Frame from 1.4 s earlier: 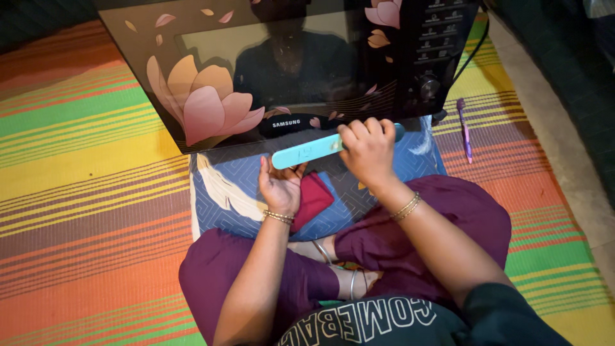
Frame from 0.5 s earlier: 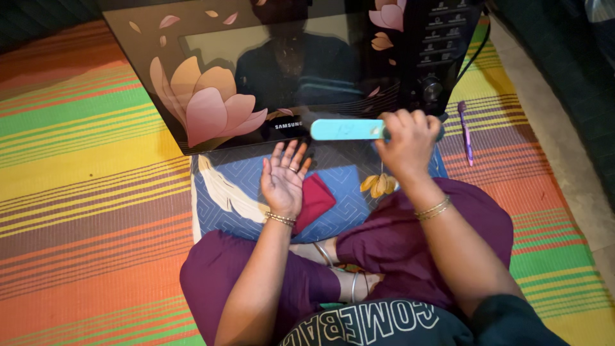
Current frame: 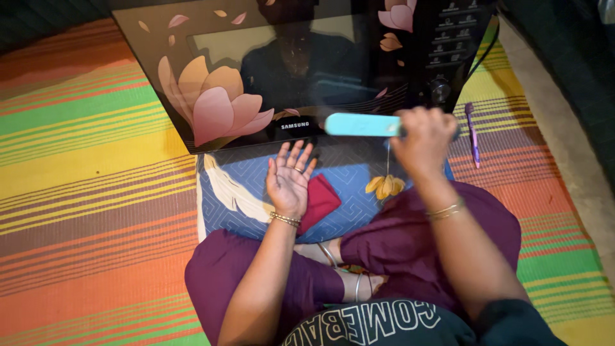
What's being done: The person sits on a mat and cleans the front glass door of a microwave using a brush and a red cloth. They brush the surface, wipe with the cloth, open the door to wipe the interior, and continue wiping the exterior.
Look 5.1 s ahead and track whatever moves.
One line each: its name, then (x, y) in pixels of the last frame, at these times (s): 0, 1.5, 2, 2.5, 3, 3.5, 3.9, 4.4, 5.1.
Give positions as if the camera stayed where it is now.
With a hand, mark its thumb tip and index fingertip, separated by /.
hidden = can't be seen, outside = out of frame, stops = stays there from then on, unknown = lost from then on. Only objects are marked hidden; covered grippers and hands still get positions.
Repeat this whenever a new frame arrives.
turquoise hand brush: (389, 126) (360, 145) (359, 145) (344, 146) (344, 148) (339, 143) (265, 150) (326, 151) (362, 150)
left hand: (270, 160)/(288, 144) (273, 162)/(282, 152) (293, 165)/(275, 145) (315, 156)/(309, 140) (316, 158)/(311, 141) (303, 155)/(305, 133) (231, 162)/(225, 142) (293, 165)/(297, 148) (317, 215)/(296, 180)
right hand: (393, 133)/(398, 115) (368, 147)/(366, 130) (369, 147)/(366, 130) (354, 148)/(352, 130) (343, 157)/(345, 128) (338, 152)/(342, 127) (264, 158)/(262, 132) (333, 158)/(325, 135) (366, 156)/(371, 137)

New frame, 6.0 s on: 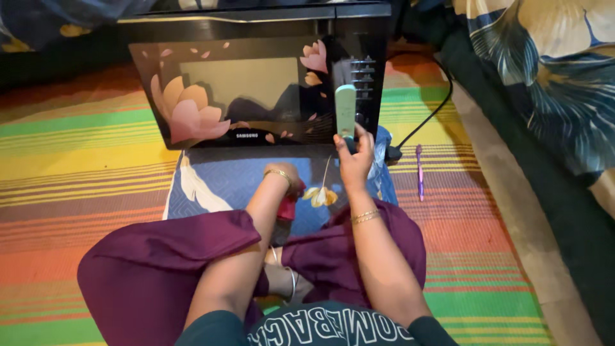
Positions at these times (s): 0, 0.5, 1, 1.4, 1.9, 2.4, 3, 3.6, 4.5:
turquoise hand brush: (346, 130) (319, 113) (365, 96) (258, 119) (327, 96) (336, 82) (308, 97) (312, 97) (317, 97)
red cloth: (290, 199) (282, 196) (252, 124) (203, 104) (245, 111) (271, 123) (263, 128) (271, 129) (305, 76)
left hand: (300, 192)/(290, 185) (312, 191)/(301, 189) (264, 134)/(258, 119) (202, 109)/(194, 103) (249, 113)/(238, 105) (280, 138)/(274, 114) (277, 132)/(248, 109) (280, 134)/(254, 109) (316, 84)/(307, 55)
right hand: (336, 136)/(349, 124) (323, 135)/(329, 124) (381, 119)/(397, 112) (288, 153)/(290, 137) (351, 125)/(354, 116) (358, 106)/(373, 94) (331, 129)/(335, 122) (331, 128)/(343, 113) (335, 127)/(340, 117)

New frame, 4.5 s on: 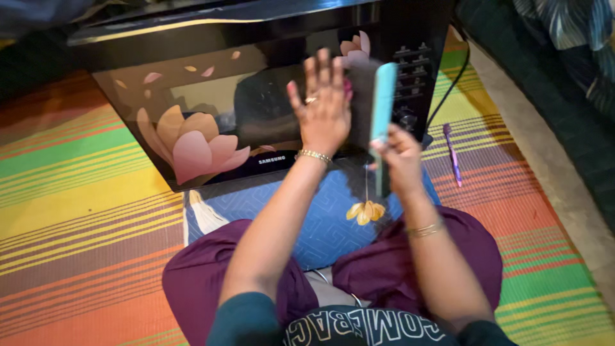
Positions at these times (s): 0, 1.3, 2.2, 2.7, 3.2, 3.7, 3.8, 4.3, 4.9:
turquoise hand brush: (379, 129) (342, 212) (321, 230) (314, 230) stops
red cloth: (344, 91) (279, 48) (201, 173) (304, 167) (329, 185) (341, 168) (338, 173) (359, 187) (334, 152)
left hand: (346, 91)/(334, 57) (274, 30)/outside (188, 168)/(151, 171) (304, 165)/(296, 146) (334, 185)/(321, 159) (317, 172)/(306, 159) (319, 174)/(303, 149) (331, 204)/(326, 189) (269, 155)/(260, 152)
right hand: (374, 142)/(377, 127) (352, 191)/(347, 190) (332, 204)/(337, 197) (330, 198)/(326, 170) (342, 173)/(336, 166) (387, 143)/(380, 150) (380, 154)/(368, 152) (408, 146)/(396, 145) (408, 133)/(407, 138)

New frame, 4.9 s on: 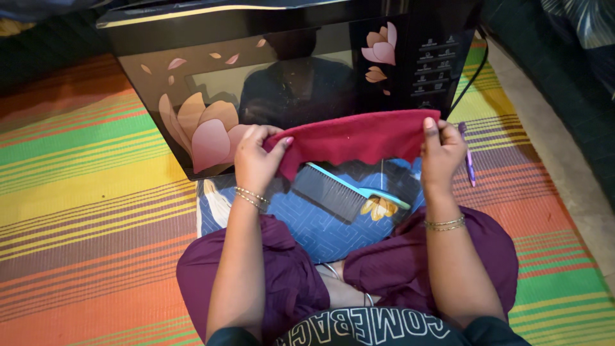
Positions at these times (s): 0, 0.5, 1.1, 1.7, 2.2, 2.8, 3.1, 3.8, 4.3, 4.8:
red cloth: (354, 138) (347, 119) (261, 68) (284, 95) (270, 88) (152, 62) (251, 60) (333, 79) (386, 91) (377, 118)
left hand: (290, 138)/(280, 134) (288, 126)/(279, 127) (221, 116)/(214, 112) (266, 131)/(261, 122) (213, 121)/(193, 103) (204, 132)/(167, 118) (302, 142)/(275, 114) (316, 147)/(298, 118) (311, 144)/(294, 119) (252, 136)/(214, 123)
right hand: (430, 121)/(428, 127) (368, 121)/(409, 94) (234, 74)/(273, 37) (268, 124)/(273, 79) (231, 99)/(259, 61) (142, 99)/(121, 45) (197, 14)/outside unknown

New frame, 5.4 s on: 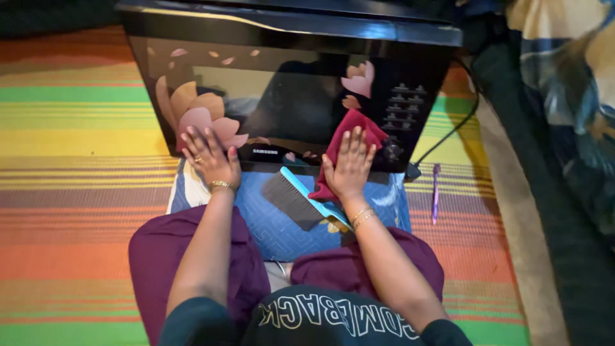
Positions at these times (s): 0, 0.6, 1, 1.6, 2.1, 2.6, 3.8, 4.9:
red cloth: (348, 149) (308, 118) (215, 99) (138, 85) (157, 125) (229, 100) (357, 139) (221, 110)
left hand: (233, 146)/(207, 127) (234, 154)/(211, 134) (154, 155)/(132, 136) (122, 153)/(121, 129) (174, 163)/(147, 146) (245, 163)/(217, 136) (289, 204)/(295, 181) (168, 146)/(155, 135)
right hand: (325, 155)/(350, 131) (284, 106)/(318, 83) (180, 81)/(204, 42) (114, 100)/(110, 55) (168, 156)/(137, 138) (219, 126)/(218, 94) (332, 131)/(367, 110) (201, 122)/(194, 85)

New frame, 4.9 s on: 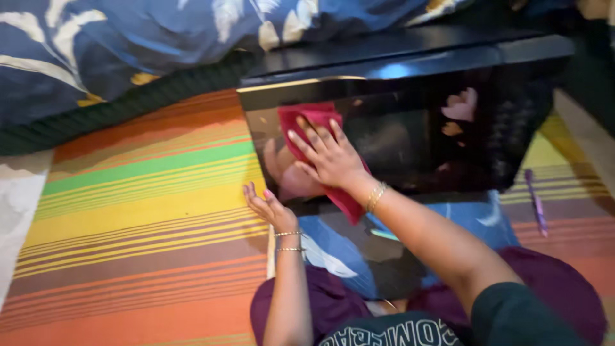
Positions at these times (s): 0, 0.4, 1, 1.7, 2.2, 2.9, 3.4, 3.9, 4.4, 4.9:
red cloth: (317, 149) (274, 117) (283, 192) (364, 131) (432, 128) (454, 150) (447, 177) (446, 189) (401, 218) (424, 243)
left hand: (267, 190)/(253, 182) (260, 190)/(258, 180) (247, 194)/(239, 184) (323, 194)/(298, 174) (349, 203)/(333, 180) (366, 212)/(361, 192) (368, 211)/(363, 191) (367, 210)/(366, 192) (380, 208)/(386, 199) (413, 211)/(417, 205)
right hand: (299, 163)/(293, 131) (240, 119)/(238, 77) (287, 214)/(269, 198) (338, 137)/(348, 103) (401, 118)/(426, 83) (423, 147)/(457, 119) (418, 177)/(445, 152) (423, 201)/(442, 176) (424, 229)/(413, 213) (457, 219)/(445, 206)

